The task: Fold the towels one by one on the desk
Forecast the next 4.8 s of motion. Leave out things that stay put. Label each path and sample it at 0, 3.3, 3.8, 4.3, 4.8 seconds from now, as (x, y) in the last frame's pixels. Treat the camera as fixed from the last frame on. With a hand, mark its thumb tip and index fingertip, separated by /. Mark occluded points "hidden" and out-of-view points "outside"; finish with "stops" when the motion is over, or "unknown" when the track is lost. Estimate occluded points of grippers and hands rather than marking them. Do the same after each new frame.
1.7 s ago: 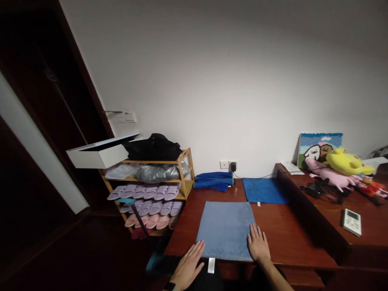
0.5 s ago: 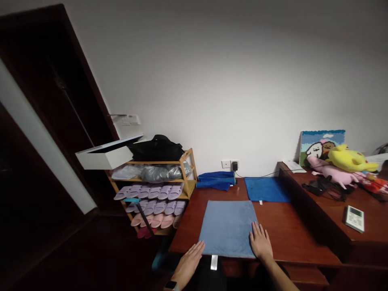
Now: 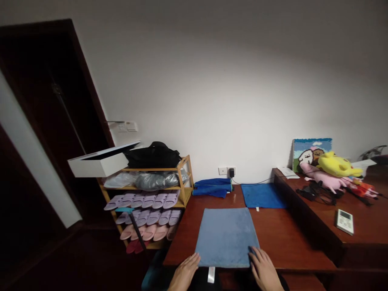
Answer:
right hand: (252, 263)/(247, 251) (238, 243)/(240, 232) (236, 212)/(239, 206) (238, 214)/(239, 207) (238, 214)/(241, 208)

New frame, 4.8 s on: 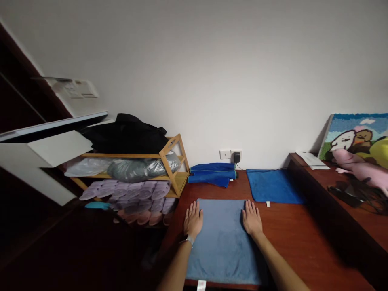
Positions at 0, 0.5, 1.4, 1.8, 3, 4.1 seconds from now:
left hand: (200, 211)/(198, 202) (249, 240)/(247, 223) (250, 287)/(250, 262) outside/(232, 275) (229, 259)/(227, 239) (247, 236)/(245, 219)
right hand: (244, 212)/(247, 203) (247, 229)/(248, 217) (252, 267)/(251, 247) (252, 267)/(253, 247) (251, 266)/(253, 247) (247, 235)/(249, 222)

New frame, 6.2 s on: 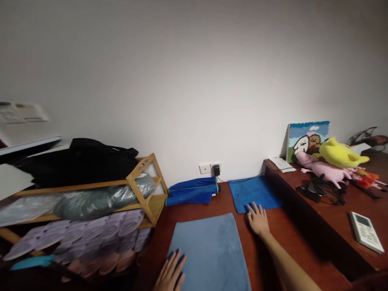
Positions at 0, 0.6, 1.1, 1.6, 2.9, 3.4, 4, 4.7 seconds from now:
grey-blue towel: (207, 255) (207, 255) (194, 273) outside (254, 207) (255, 212) (252, 203) (252, 203)
square bright blue towel: (254, 194) (259, 211) (273, 235) stops
right hand: (248, 215)/(247, 207) (250, 238)/(250, 226) outside outside (292, 220)/(286, 218) (285, 225)/(283, 225) (247, 210)/(252, 201) (216, 215)/(211, 211)

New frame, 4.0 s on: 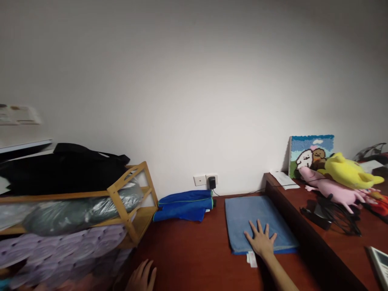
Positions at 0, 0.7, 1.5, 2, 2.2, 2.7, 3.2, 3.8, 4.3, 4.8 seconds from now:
long royal blue towel: (183, 208) (183, 208) (172, 203) (126, 208) (143, 204) outside outside outside outside outside
left hand: (151, 272)/(152, 263) (151, 275)/(153, 266) (149, 280)/(152, 268) (151, 266)/(142, 249) (147, 245)/(144, 229) outside outside outside (84, 271)/(103, 255) outside
right hand: (245, 232)/(250, 222) (208, 237)/(204, 232) (176, 170)/(174, 160) (129, 132)/(122, 111) (38, 88)/(34, 52) (207, 129)/(238, 134) unknown

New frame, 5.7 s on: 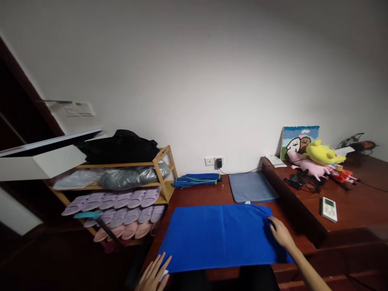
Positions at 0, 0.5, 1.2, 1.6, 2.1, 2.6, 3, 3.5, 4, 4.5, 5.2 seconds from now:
left hand: (165, 275)/(171, 256) (180, 219)/(182, 214) (182, 218)/(181, 210) (181, 218)/(182, 210) (183, 218)/(182, 209) (183, 218)/(182, 209) (183, 218)/(182, 210) (183, 218)/(182, 209) (182, 217)/(181, 209) (179, 220)/(179, 211) (177, 220)/(177, 211)
right hand: (271, 224)/(267, 219) (267, 208)/(266, 207) (259, 212)/(259, 205) (249, 210)/(250, 203) (234, 213)/(236, 205) (264, 211)/(267, 205) (201, 216)/(203, 207) (257, 212)/(260, 205) (264, 210)/(266, 203) (209, 218)/(210, 209) (264, 212)/(265, 205)

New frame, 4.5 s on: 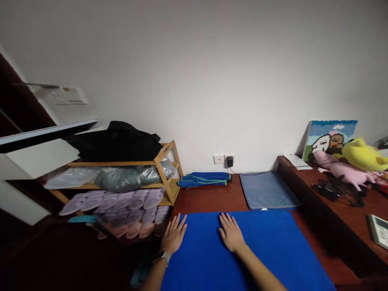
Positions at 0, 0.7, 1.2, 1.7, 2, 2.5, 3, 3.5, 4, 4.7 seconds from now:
left hand: (185, 225)/(185, 215) (183, 226)/(183, 215) (196, 245)/(198, 230) (197, 243)/(198, 229) (194, 246)/(196, 233) (193, 256)/(195, 239) (193, 254)/(194, 238) (189, 226)/(186, 217) stops
right hand: (221, 227)/(221, 215) (285, 222)/(284, 213) (207, 245)/(208, 229) (296, 246)/(295, 230) (290, 249)/(288, 230) (230, 265)/(230, 244) (311, 261)/(309, 246) (234, 228)/(233, 215) (282, 221)/(282, 212) (258, 222)/(258, 211)

